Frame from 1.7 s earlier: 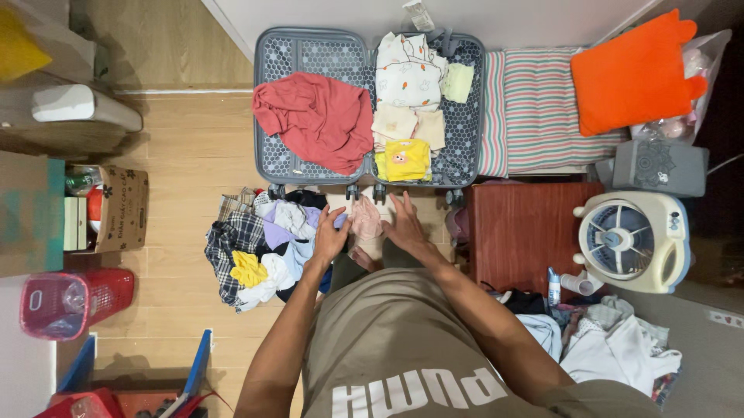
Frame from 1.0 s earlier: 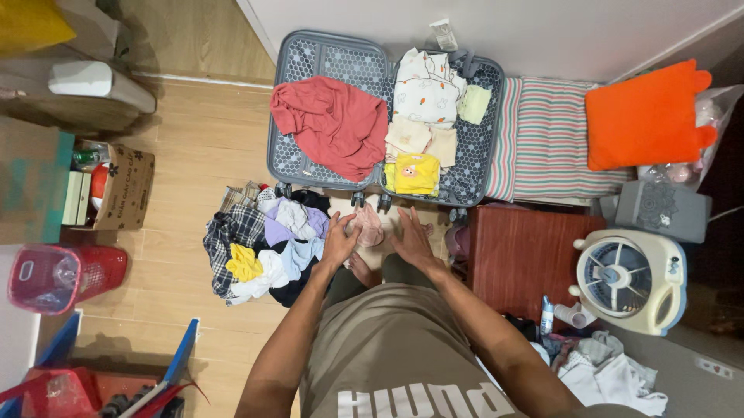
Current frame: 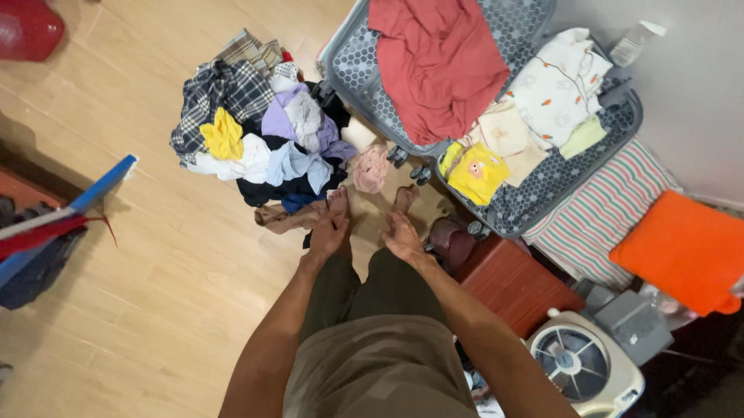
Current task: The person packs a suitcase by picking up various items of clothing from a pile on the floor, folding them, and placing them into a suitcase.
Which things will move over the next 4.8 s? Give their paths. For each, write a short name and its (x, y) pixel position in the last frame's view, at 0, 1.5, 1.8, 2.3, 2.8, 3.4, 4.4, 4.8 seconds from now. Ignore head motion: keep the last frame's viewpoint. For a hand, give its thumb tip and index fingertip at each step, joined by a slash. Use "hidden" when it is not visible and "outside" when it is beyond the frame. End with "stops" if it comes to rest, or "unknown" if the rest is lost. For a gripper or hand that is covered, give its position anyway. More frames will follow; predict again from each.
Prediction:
light blue camisole: (298, 167) (309, 170) (321, 176) (310, 151) (291, 184) (299, 180) (340, 239) (346, 207)
left hand: (347, 220)/(339, 212) (330, 207)/(329, 199) (309, 216)/(314, 207) (316, 187)/(319, 186) (313, 197)/(320, 201) (251, 215)/(271, 207) (322, 215)/(333, 210) (331, 204)/(336, 198)
right hand: (382, 232)/(390, 212) (341, 157)/(329, 166) (348, 152)/(337, 155) (316, 192)/(313, 185) (319, 199)/(316, 191) (339, 195)/(335, 175) (341, 197)/(318, 205) (348, 190)/(347, 172)

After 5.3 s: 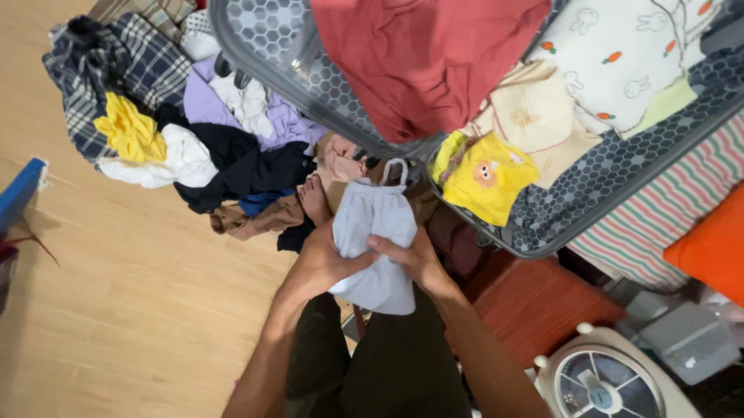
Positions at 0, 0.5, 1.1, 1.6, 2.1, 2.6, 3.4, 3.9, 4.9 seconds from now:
light blue camisole: (375, 242) (490, 221) (586, 158) (568, 165) (546, 170) (534, 205) stops
pale pink garment: (342, 157) (342, 157) (342, 157) (342, 157) (342, 157) (342, 157) (342, 157) (327, 157) (285, 182)
left hand: (374, 258)/(369, 225) (488, 250)/(483, 224) (583, 181)/(573, 151) (534, 203)/(531, 181) (482, 197)/(512, 158) (462, 200)/(466, 180) (275, 206)/(269, 197) (271, 207)/(267, 201) (248, 188)/(258, 174)
right hand: (377, 244)/(375, 224) (523, 214)/(520, 198) (627, 148)/(623, 136) (559, 186)/(606, 172) (501, 174)/(542, 153) (480, 195)/(497, 174) (321, 199)/(321, 187) (314, 189)/(313, 174) (327, 228)/(321, 221)

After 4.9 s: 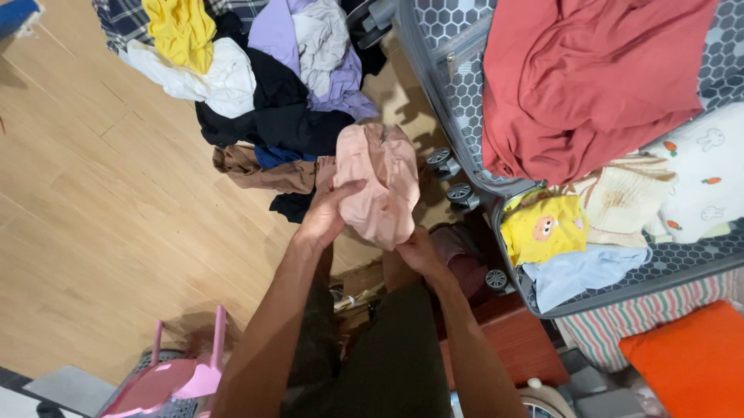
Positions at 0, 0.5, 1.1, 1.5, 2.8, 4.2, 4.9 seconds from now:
pale pink garment: (377, 183) (420, 180) (462, 210) (567, 250) (651, 289) (566, 260) (566, 260)
brown shorts: (263, 172) (263, 172) (263, 172) (263, 172) (263, 172) (263, 172) (263, 192)
left hand: (356, 185)/(365, 171) (428, 234)/(433, 224) (375, 200)/(366, 179) (548, 274)/(538, 204) (607, 285)/(602, 267) (281, 210)/(282, 212) (282, 197)/(282, 199)
right hand: (392, 239)/(386, 229) (439, 188)/(448, 169) (513, 259)/(541, 245) (557, 306)/(548, 281) (634, 270)/(669, 270) (303, 195)/(304, 186) (287, 181)/(290, 173)

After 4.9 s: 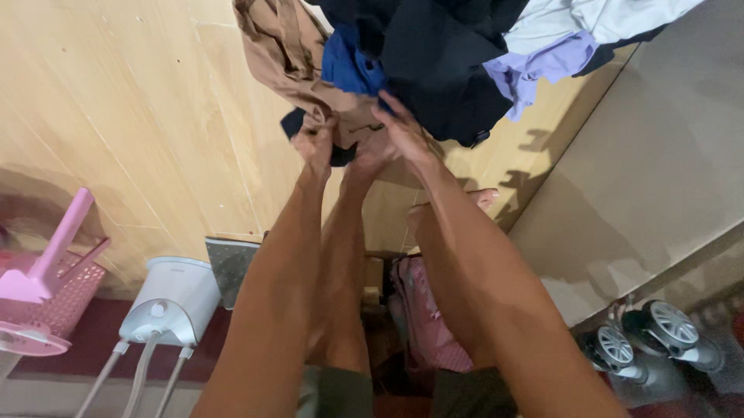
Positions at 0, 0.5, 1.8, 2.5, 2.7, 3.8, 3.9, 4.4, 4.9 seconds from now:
navy blue garment: (352, 64) (370, 48) (666, 391) outside outside outside outside outside (624, 406)
brown shorts: (296, 70) (315, 86) outside stops
left hand: (337, 114)/(329, 111) (337, 125)/(330, 103) outside outside outside outside outside outside outside
right hand: (377, 110)/(379, 94) (404, 121)/(385, 117) outside outside outside outside outside outside outside

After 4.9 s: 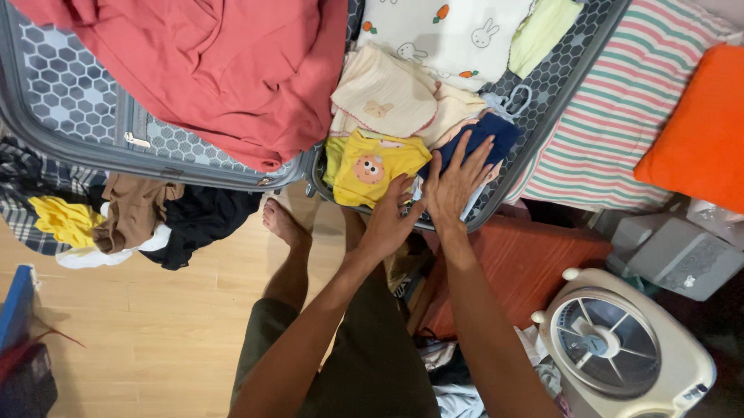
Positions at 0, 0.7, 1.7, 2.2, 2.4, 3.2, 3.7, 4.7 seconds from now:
navy blue garment: (479, 144) (435, 146) stops
brown shorts: (134, 210) (134, 210) (42, 173) outside outside outside hidden hidden
left hand: (422, 204)/(405, 176) (263, 216)/(261, 202) (92, 181)/(55, 182) (31, 255)/(50, 251) outside/(6, 269) outside outside outside
right hand: (435, 153)/(471, 130) (269, 225)/(268, 209) (135, 213)/(127, 200) (144, 214)/(145, 193) (87, 233)/(83, 217) outside outside outside

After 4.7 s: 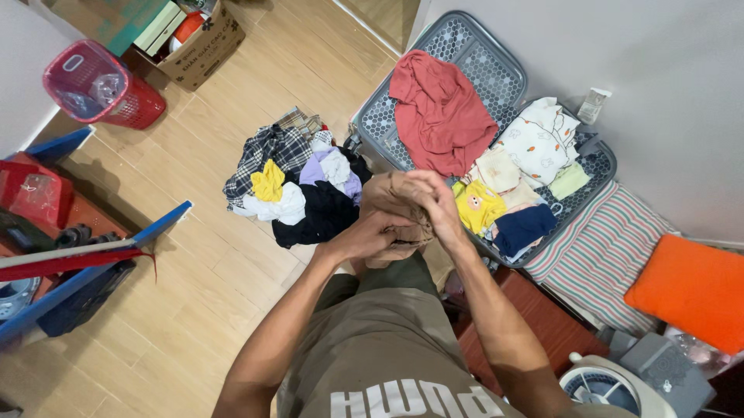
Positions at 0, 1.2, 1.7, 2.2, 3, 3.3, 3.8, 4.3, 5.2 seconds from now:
brown shorts: (393, 215) (409, 246) (444, 254) (425, 230) (428, 224) (427, 220) (464, 217) (505, 243) (532, 250)
left hand: (398, 236)/(417, 230) (414, 263)/(423, 248) (424, 277)/(441, 220) (415, 233)/(415, 211) (411, 196)/(423, 199) (401, 185)/(415, 191) (459, 200)/(464, 195) (468, 262)/(472, 249) (498, 251)/(485, 246)
right hand: (415, 193)/(408, 177) (412, 267)/(413, 216) (454, 261)/(442, 228) (427, 241)/(438, 222) (447, 268)/(458, 236) (468, 267)/(472, 241) (495, 243)/(497, 219) (538, 217)/(524, 207) (533, 264)/(540, 253)

